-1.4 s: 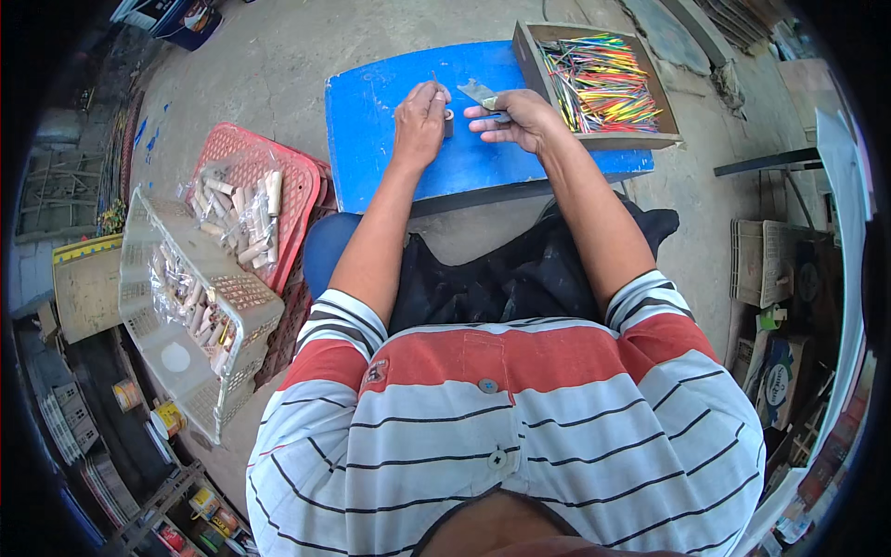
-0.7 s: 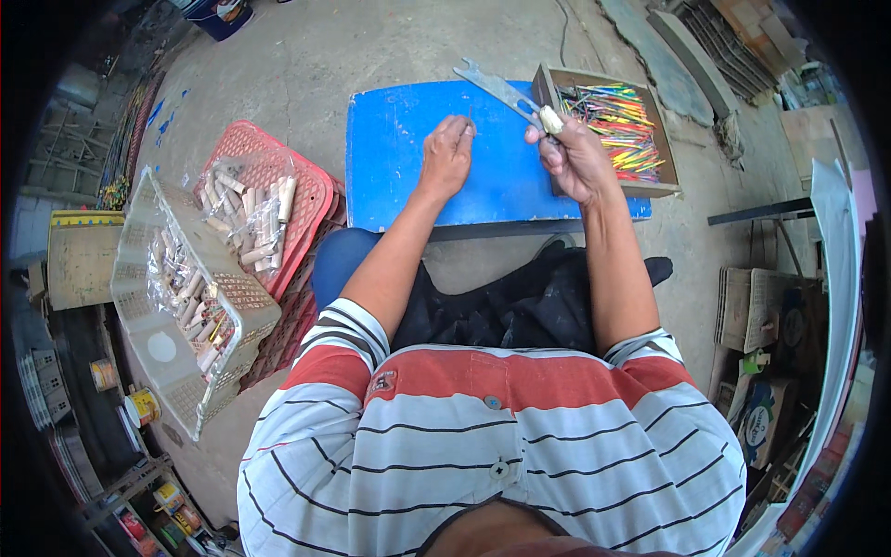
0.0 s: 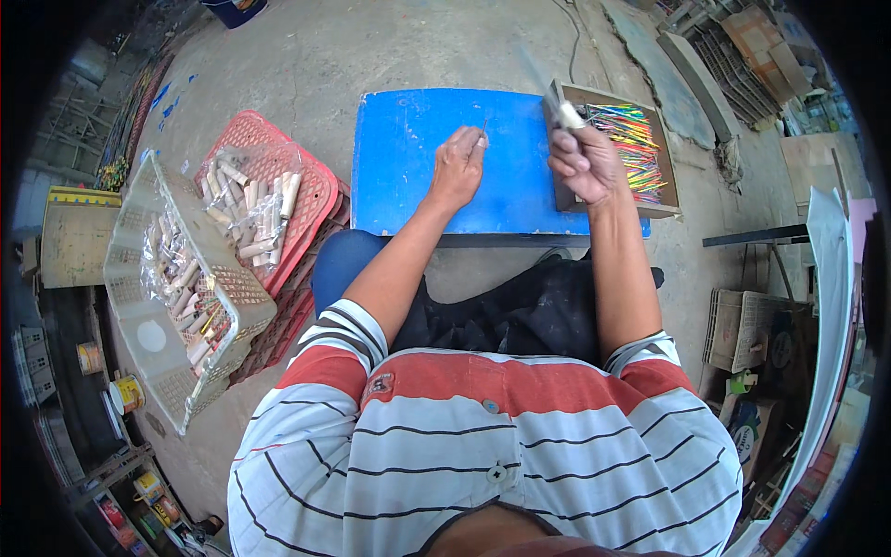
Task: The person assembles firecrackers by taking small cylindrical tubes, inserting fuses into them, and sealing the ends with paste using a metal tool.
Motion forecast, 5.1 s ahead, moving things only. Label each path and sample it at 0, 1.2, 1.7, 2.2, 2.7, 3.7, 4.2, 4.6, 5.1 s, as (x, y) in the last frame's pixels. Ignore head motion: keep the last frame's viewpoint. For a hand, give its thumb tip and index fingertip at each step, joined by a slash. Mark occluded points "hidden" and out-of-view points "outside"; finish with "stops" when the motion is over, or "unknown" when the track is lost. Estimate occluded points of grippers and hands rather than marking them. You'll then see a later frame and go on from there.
flat metal wrench: (546, 89) (582, 81) (582, 85) (503, 119) (490, 159) (483, 166) stops
small paper tube: (482, 143) (476, 146) (476, 147) (468, 155) (472, 153) (482, 172) (482, 169) (472, 175) (472, 175)
thin dark fuse: hidden hidden (480, 131) (486, 130) (492, 128) (486, 156) hidden hidden hidden
left hand: (480, 139)/(479, 145) (478, 142)/(479, 145) (478, 145)/(479, 148) (471, 152)/(472, 145) (469, 157)/(467, 142) (488, 173)/(479, 160) (486, 171)/(478, 162) (501, 255)/(523, 243) (558, 519)/(738, 489)
right hand: (561, 118)/(551, 120) (567, 115)/(566, 118) (569, 115)/(566, 118) (539, 132)/(529, 135) (509, 172)/(505, 167) (500, 139)/(495, 130) (501, 146)/(489, 137) (496, 143)/(484, 137) (484, 142)/(476, 137)

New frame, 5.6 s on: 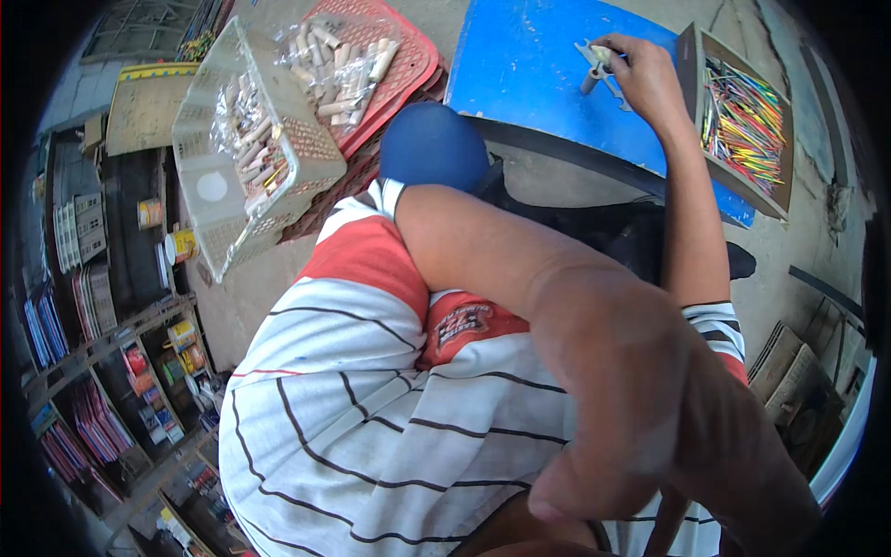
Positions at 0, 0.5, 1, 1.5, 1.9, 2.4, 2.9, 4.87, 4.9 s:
flat metal wrench: (603, 75) (603, 75) (603, 75) (603, 75) (603, 75) (603, 75) (603, 75) (636, 30) (651, 24)
left hand: (563, 510)/(593, 521) (561, 494)/(584, 478) (669, 435)/(659, 439) (695, 349)/(702, 354) (563, 65)/(566, 49) (588, 83)/(598, 65) (591, 81)/(601, 69) (595, 69)/(598, 74) (595, 69)/(598, 74)
right hand: (609, 52)/(599, 43) (610, 50)/(598, 43) (612, 55)/(598, 41) (604, 50)/(596, 41) (609, 50)/(601, 44) (616, 57)/(608, 50) (624, 56)/(614, 46) (682, 80)/(670, 84) (692, 78)/(680, 82)

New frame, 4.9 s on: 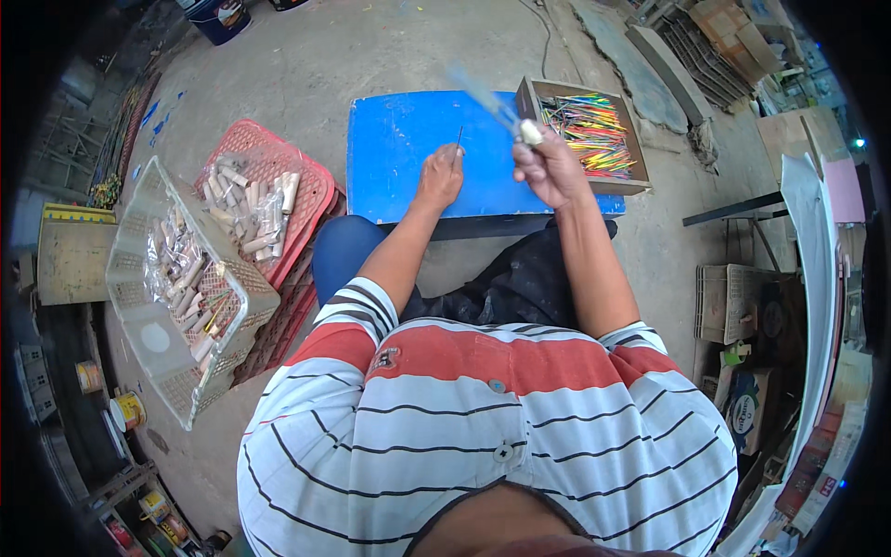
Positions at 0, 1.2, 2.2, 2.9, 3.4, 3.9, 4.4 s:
flat metal wrench: (491, 104) (485, 152) (478, 154) (477, 151) (477, 148) (475, 147) (483, 150)
small paper tube: hidden hidden hidden hidden hidden (265, 144) (430, 163)
left hand: (458, 152)/(461, 155) (170, 245)/(171, 237) (258, 191)/(248, 194) (265, 181)/(252, 189) (244, 173)/(240, 177) (239, 162)/(259, 144) (431, 160)/(425, 158)
right hand: (530, 128)/(522, 136) (504, 163)/(496, 167) (497, 169)/(489, 168) (493, 167)/(499, 158) (488, 164)/(498, 157) (485, 166)/(490, 160) (473, 171)/(467, 155)

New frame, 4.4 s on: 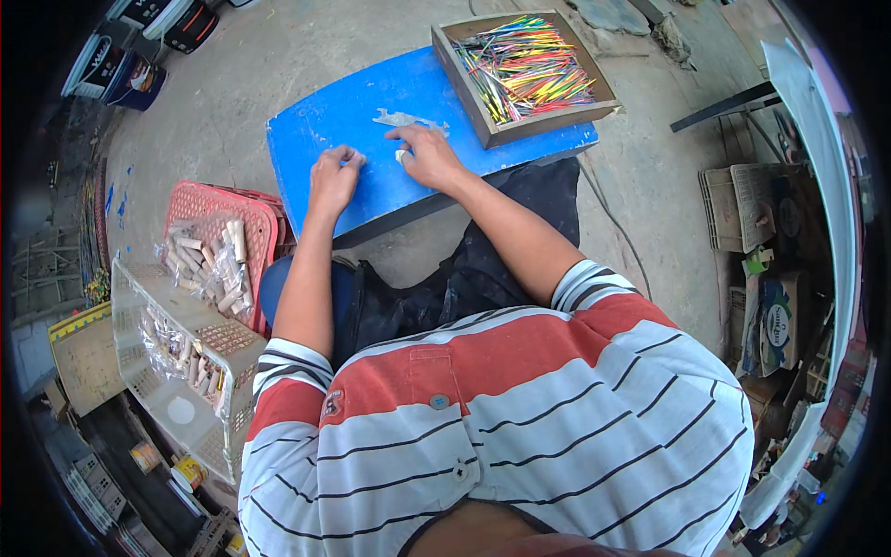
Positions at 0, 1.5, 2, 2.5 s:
left hand: (358, 157)/(353, 156) (359, 149)/(363, 144) (363, 148)/(368, 136) (363, 149)/(361, 135)
right hand: (406, 152)/(394, 137) (559, 105)/(551, 104) (552, 37)/(547, 27) (459, 69)/(454, 68)

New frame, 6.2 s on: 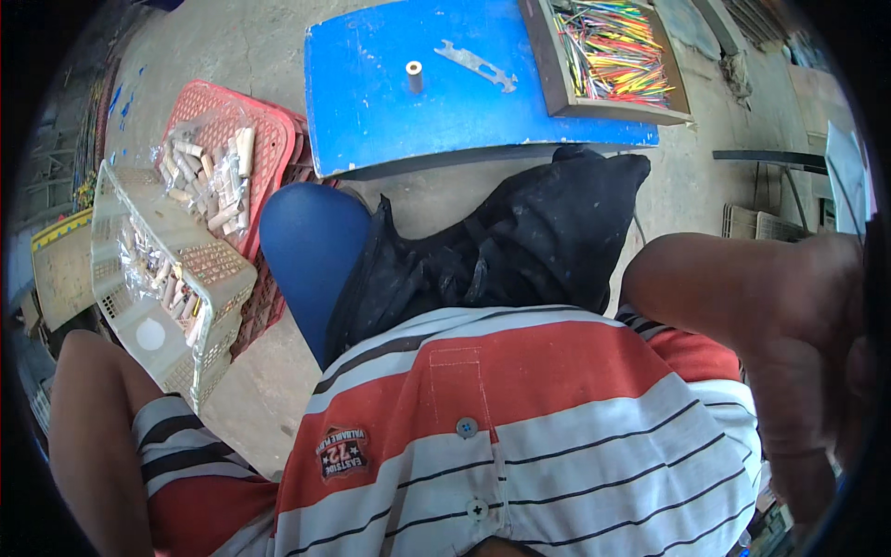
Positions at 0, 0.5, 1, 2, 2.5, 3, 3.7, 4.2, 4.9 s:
flat metal wrench: (475, 65) (475, 65) (475, 65) (475, 65) (475, 65) (475, 65) (456, 49) (467, 63) (410, 1)
small paper tube: (415, 77) (415, 77) (415, 77) (415, 77) (415, 77) (413, 71) (412, 70) (410, 56) (407, 57)
thin dark fuse: hidden hidden hidden (390, 48) (382, 47) (395, 46) (403, 48) (413, 49) (420, 43)
right hand: (847, 227)/(844, 145) outside (490, 24)/(474, 13) (449, 45)/(443, 47) (452, 74)/(437, 58) (439, 81)/(424, 60) (471, 67)/(466, 56) (502, 82)/(506, 79) (509, 20)/(504, 31)

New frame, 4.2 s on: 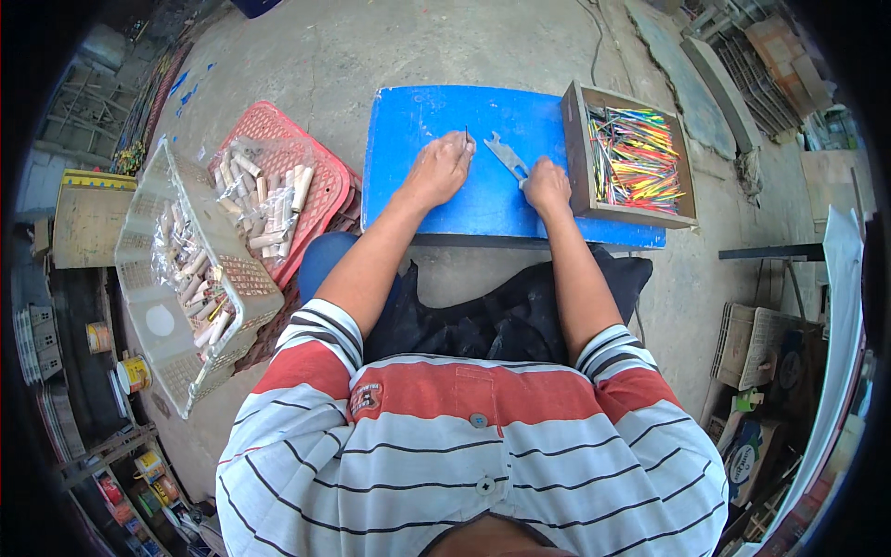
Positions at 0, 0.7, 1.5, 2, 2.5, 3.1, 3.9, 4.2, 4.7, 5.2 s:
flat metal wrench: (510, 160) (492, 113) (559, 99) (580, 71) (586, 68) (566, 115) (544, 105) (539, 103) (491, 166) hidden
small paper tube: (469, 149) (464, 149) (461, 153) (460, 152) (462, 152) (467, 163) (184, 242) (160, 256) (230, 254) (477, 215)
thin dark fuse: (466, 136) (473, 132) (472, 135) (471, 135) (472, 136) (448, 136) (186, 253) (189, 250) (281, 233) hidden
left hand: (470, 145)/(468, 148) (472, 146)/(470, 149) (473, 146)/(468, 151) (473, 148)/(468, 151) (472, 148)/(468, 151) (451, 131)/(463, 143) (198, 231)/(202, 219) (197, 239)/(192, 234) (292, 213)/(286, 209) (455, 222)/(458, 208)
right hand: (534, 177)/(537, 174) (551, 127)/(544, 136) (551, 109)/(546, 115) (571, 104)/(566, 112) (566, 107)/(559, 114) (593, 150)/(591, 151) (576, 131)/(571, 127) (574, 129)/(570, 125) (527, 164)/(521, 163) (484, 159)/(458, 154)

